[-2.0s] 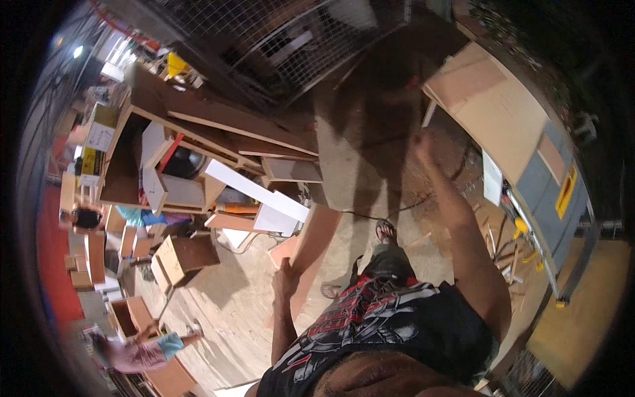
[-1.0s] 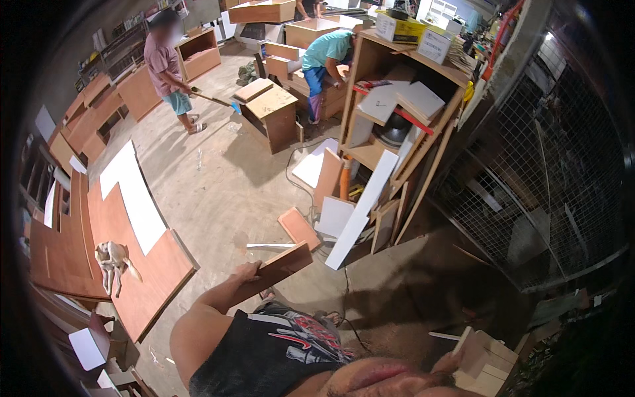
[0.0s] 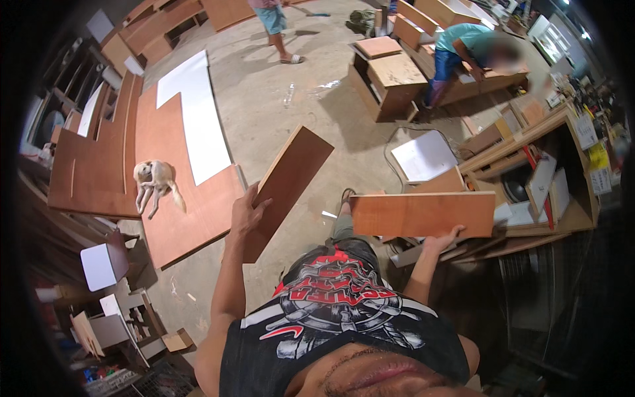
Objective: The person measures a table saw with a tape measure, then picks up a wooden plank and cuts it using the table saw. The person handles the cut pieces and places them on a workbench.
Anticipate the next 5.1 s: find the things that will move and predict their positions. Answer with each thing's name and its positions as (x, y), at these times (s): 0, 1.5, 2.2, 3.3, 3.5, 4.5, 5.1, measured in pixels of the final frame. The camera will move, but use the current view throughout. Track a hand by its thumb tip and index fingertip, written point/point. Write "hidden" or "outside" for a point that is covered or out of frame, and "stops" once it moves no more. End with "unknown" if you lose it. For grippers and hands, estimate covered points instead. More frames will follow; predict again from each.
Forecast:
reddish-brown plywood plank: (285, 189) (328, 37) (399, 34) (401, 39) (402, 39) outside outside
reddish-brown plywood plank: (423, 214) outside (405, 2) (410, 7) (409, 7) outside outside
left hand: (270, 199)/(259, 182) (315, 35)/(316, 31) (393, 31)/(393, 30) (398, 35)/(402, 30) (400, 34)/(402, 30) outside outside
right hand: (464, 227)/(457, 212) (336, 33)/(340, 37) (398, 39)/(407, 39) (413, 44)/(410, 51) (413, 45)/(412, 53) outside/(404, 6) outside

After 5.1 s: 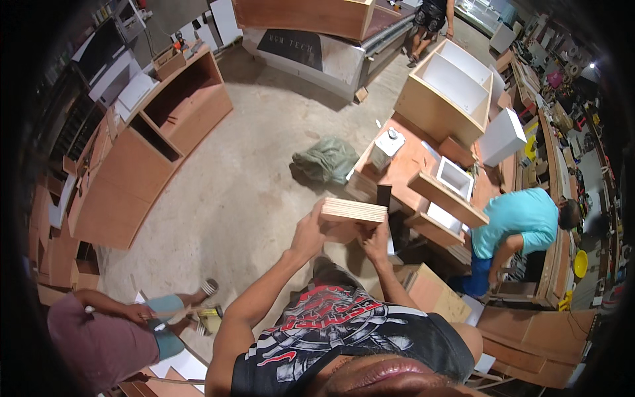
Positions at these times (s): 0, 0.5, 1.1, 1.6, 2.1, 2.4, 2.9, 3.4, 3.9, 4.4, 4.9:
reddish-brown plywood plank: (352, 218) (258, 131) (204, 92) (162, 104) (126, 109) (123, 96) (132, 88) (128, 88) (132, 92) (134, 95) (135, 96)
reddish-brown plywood plank: (354, 209) (257, 125) (199, 90) (158, 105) (124, 108) (120, 96) (129, 87) (126, 88) (130, 92) (132, 95) (134, 96)
left hand: (330, 223)/(326, 201) (251, 144)/(236, 133) (193, 124)/(186, 123) (156, 119)/(150, 125) (117, 119)/(112, 121) (116, 108)/(110, 109) (129, 93)/(122, 96) (123, 98)/(115, 100) (120, 115)/(118, 117) (122, 115)/(122, 119) (128, 118)/(125, 122)
right hand: (358, 225)/(367, 214) (265, 132)/(277, 115) (223, 61)/(223, 66) (178, 70)/(175, 77) (148, 81)/(153, 78) (141, 91)/(147, 91) (175, 98)/(181, 103) (161, 79)/(163, 82) (146, 63)/(153, 62) stops

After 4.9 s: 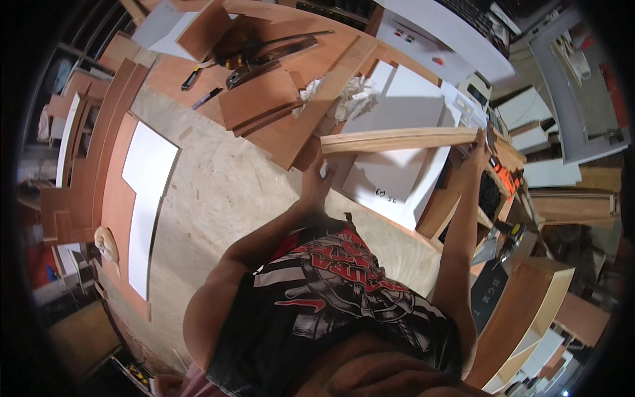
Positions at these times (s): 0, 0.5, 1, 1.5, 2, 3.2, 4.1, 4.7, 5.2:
black smartphone: hidden hidden hidden hidden hidden hidden outside outside (369, 6)
left hand: (334, 166)/(328, 153) (331, 168)/(322, 150) (336, 166)/(327, 145) (332, 167)/(331, 146) (331, 170)/(327, 148) (324, 158)/(318, 142) (285, 203)/(264, 177) (278, 253)/(264, 251) (241, 183)/(222, 167)
right hand: (482, 131)/(482, 132) (492, 135)/(474, 123) (490, 130)/(488, 133) (483, 131)/(483, 135) (483, 132)/(482, 137) (466, 145)/(470, 128) outside/(497, 8) outside (370, 44)/outside

